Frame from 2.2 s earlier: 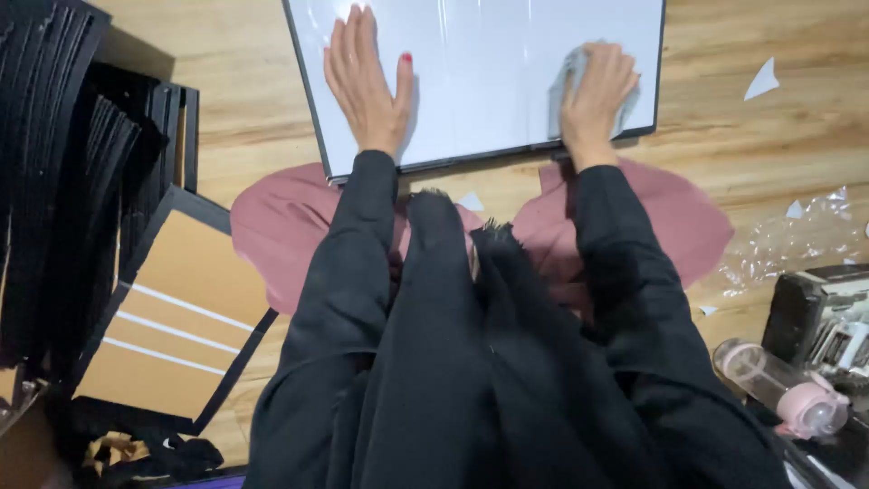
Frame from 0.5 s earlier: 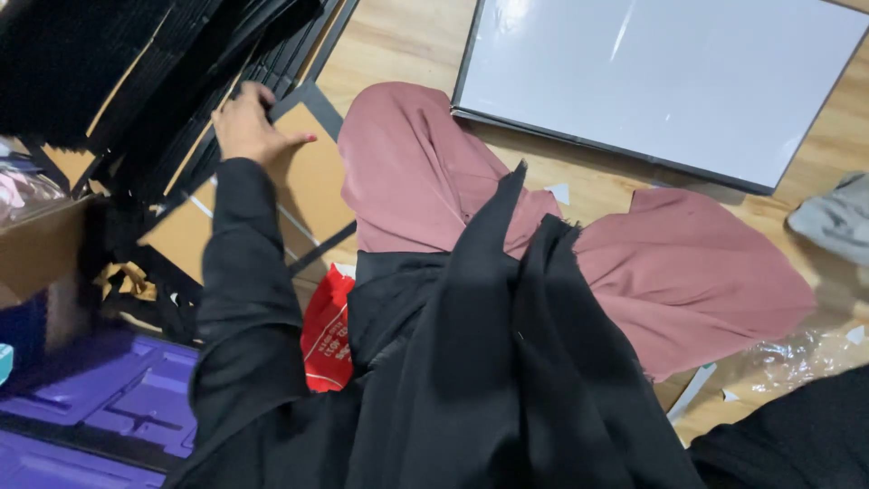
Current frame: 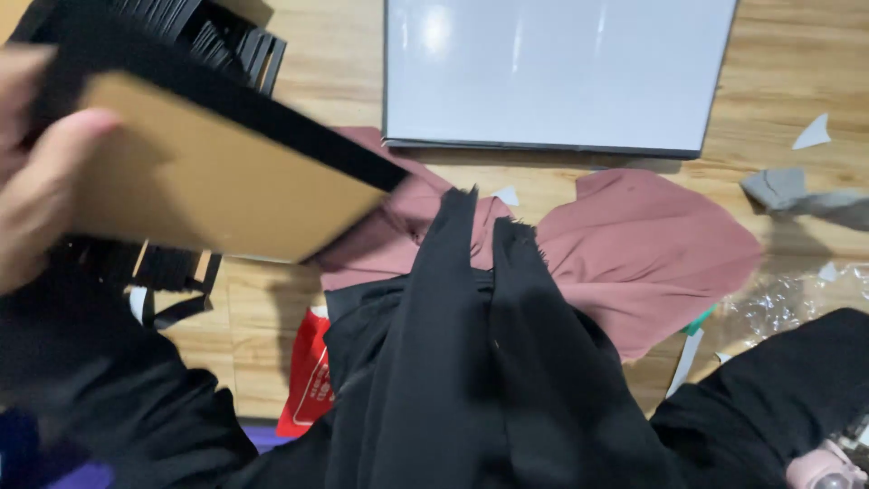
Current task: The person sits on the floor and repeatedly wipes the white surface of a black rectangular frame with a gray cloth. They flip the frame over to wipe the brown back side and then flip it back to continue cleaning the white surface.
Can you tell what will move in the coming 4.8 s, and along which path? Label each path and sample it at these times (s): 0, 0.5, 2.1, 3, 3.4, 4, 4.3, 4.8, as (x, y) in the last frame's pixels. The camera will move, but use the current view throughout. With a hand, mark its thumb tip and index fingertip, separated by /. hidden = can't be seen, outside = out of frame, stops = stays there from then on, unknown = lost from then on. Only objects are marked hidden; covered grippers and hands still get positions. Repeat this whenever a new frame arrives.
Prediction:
black-edged brown cardboard panel: (210, 156) hidden (528, 64) (533, 141) stops
glossy white sheet: hidden hidden hidden (614, 57) (551, 64) (547, 69) (540, 67) (533, 78)

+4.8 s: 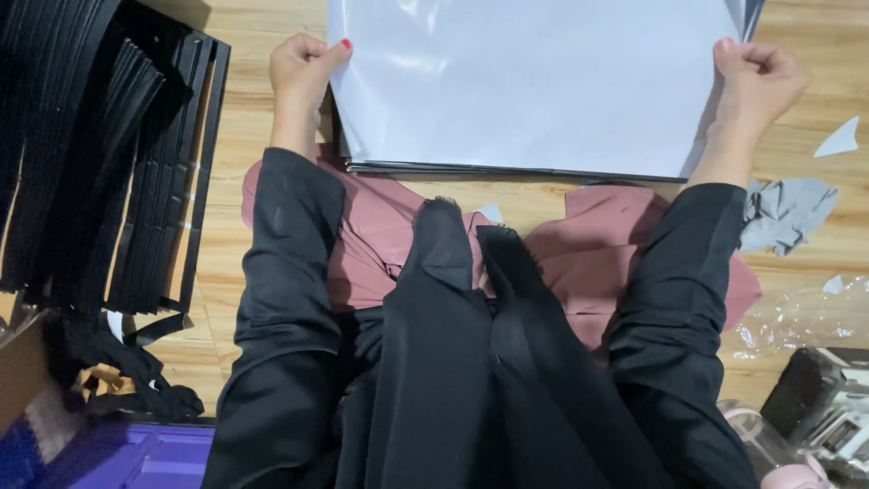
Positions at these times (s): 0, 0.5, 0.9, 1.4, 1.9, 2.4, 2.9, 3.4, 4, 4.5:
left hand: (347, 45)/(326, 61) (353, 50)/(329, 67) (358, 52)/(331, 66) (354, 50)/(327, 66) (345, 49)/(320, 69) (346, 48)/(322, 67) (346, 44)/(323, 64) (487, 77)/(496, 67) (465, 53)/outside (396, 30)/outside
right hand: (723, 40)/(732, 51) (728, 43)/(738, 62) (731, 48)/(748, 59) (720, 47)/(745, 63) (717, 43)/(743, 59) (720, 47)/(749, 65) (723, 42)/(757, 68) (739, 63)/(758, 56) (625, 46)/(672, 7) (698, 11)/(776, 20)

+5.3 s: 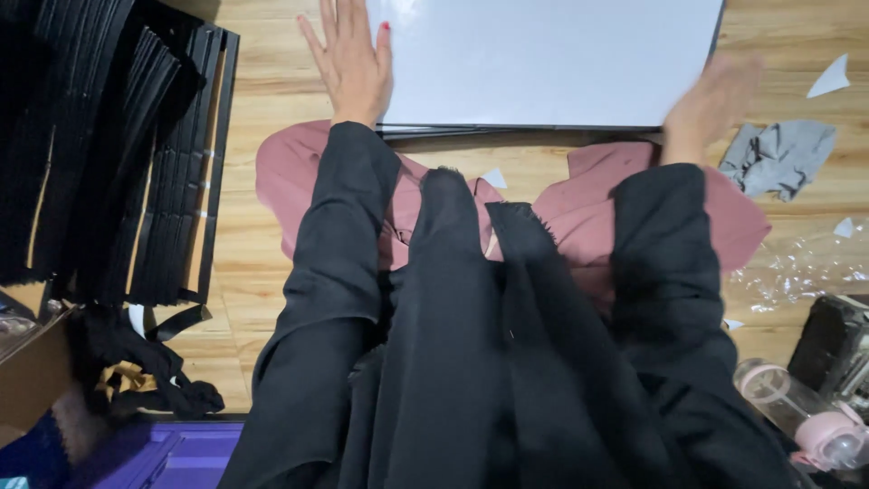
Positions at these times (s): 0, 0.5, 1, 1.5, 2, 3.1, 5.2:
gray cloth: (779, 158) (755, 158) outside outside (376, 110) (563, 24) outside
left hand: (380, 24)/outside (443, 26)/outside (374, 17)/outside (331, 4)/outside (253, 20)/outside outside (393, 2)/outside
right hand: (715, 65)/(757, 61) (741, 173)/(781, 172) (385, 17)/outside outside (398, 148)/(359, 133) (556, 51)/(560, 12) outside

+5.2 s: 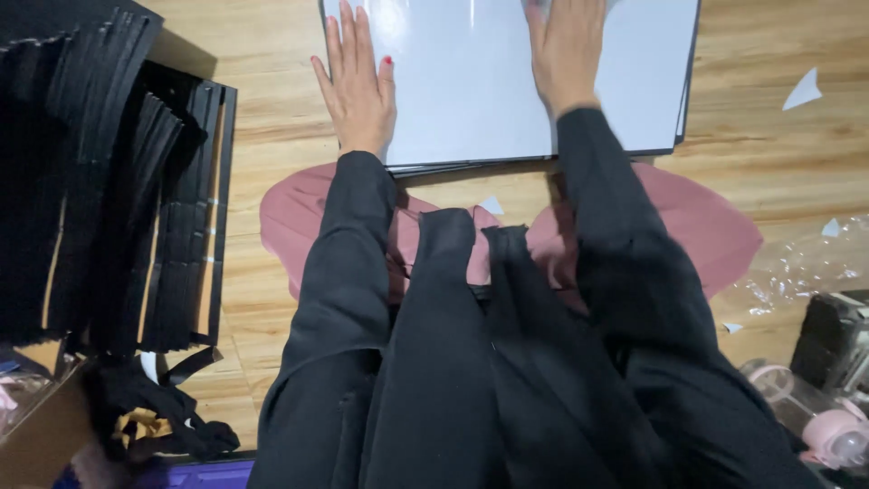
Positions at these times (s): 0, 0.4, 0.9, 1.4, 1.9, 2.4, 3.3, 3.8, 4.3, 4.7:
gray cloth: (570, 7) (622, 43) (356, 3) (375, 125) (685, 94) (695, 74) (712, 39) (744, 97) (773, 149) (773, 149)
black-edged brown cardboard panel: hidden hidden hidden hidden hidden hidden hidden outside (165, 151) (461, 42)
left hand: (382, 58)/(359, 13) (360, 66)/(323, 19) (294, 90)/(262, 23) (283, 81)/(258, 36) (393, 88)/(354, 44) (392, 85)/(353, 38) (380, 85)/(348, 40) (39, 170)/outside (299, 126)/(254, 69) (322, 42)/(242, 23)
right hand: (537, 22)/outside (581, 57)/(629, 24) (320, 38)/outside (360, 174)/(347, 140) (653, 105)/(702, 89) unknown

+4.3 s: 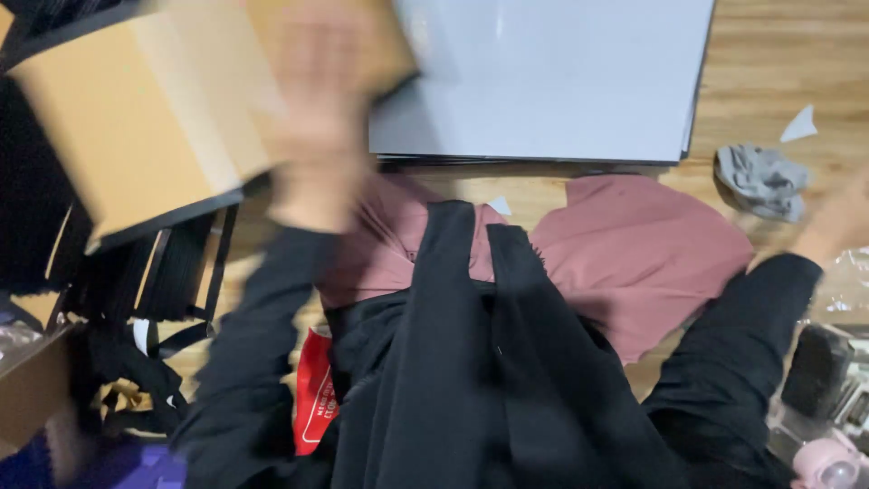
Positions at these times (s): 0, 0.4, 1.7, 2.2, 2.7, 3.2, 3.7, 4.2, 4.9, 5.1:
black-edged brown cardboard panel: (204, 102) (486, 48) (535, 64) stops
glossy white sheet: hidden hidden hidden hidden (702, 56) (533, 80) (534, 76) (533, 74) stops
left hand: (333, 91)/(301, 29) (356, 34)/(284, 8) unknown
right hand: outside/(843, 195) (630, 111)/(653, 92) (696, 63)/(718, 37) (548, 9)/(610, 13) (811, 105)/(819, 83) (771, 51)/(762, 36) (704, 52)/(702, 56) (696, 50)/(706, 60) (697, 50)/(710, 67) (697, 50)/(713, 71)

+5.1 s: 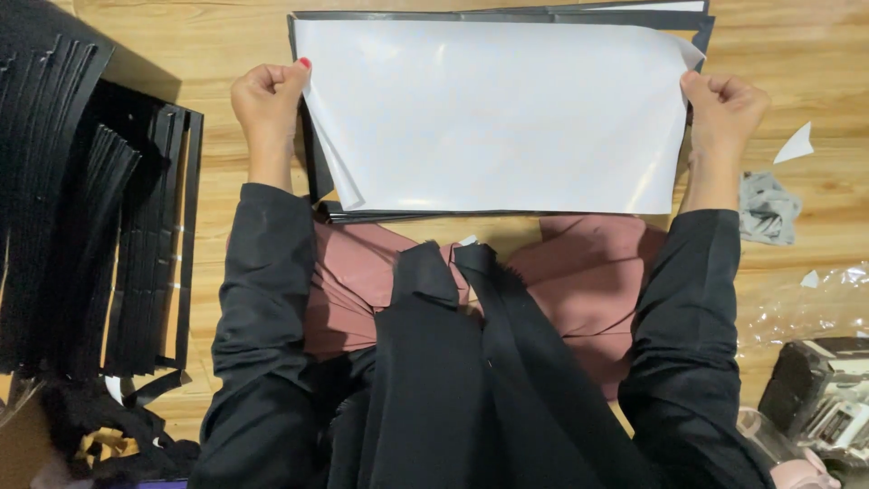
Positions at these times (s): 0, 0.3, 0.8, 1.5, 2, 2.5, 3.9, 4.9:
glossy white sheet: (496, 115) (493, 115) (494, 114) (504, 113) (505, 112) (505, 112) (500, 115) (491, 141)
left hand: (302, 62)/(295, 87) (304, 61)/(294, 86) (304, 63)/(289, 88) (303, 67)/(293, 92) (301, 68)/(292, 93) (303, 67)/(292, 93) (476, 112)/(463, 46) (352, 144)/(313, 107)
right hand: (689, 73)/(706, 102) (687, 74)/(700, 101) (687, 73)/(698, 101) (694, 78)/(697, 90) (701, 72)/(701, 95) (705, 71)/(702, 96) (530, 105)/(573, 51) (601, 136)/(651, 117)

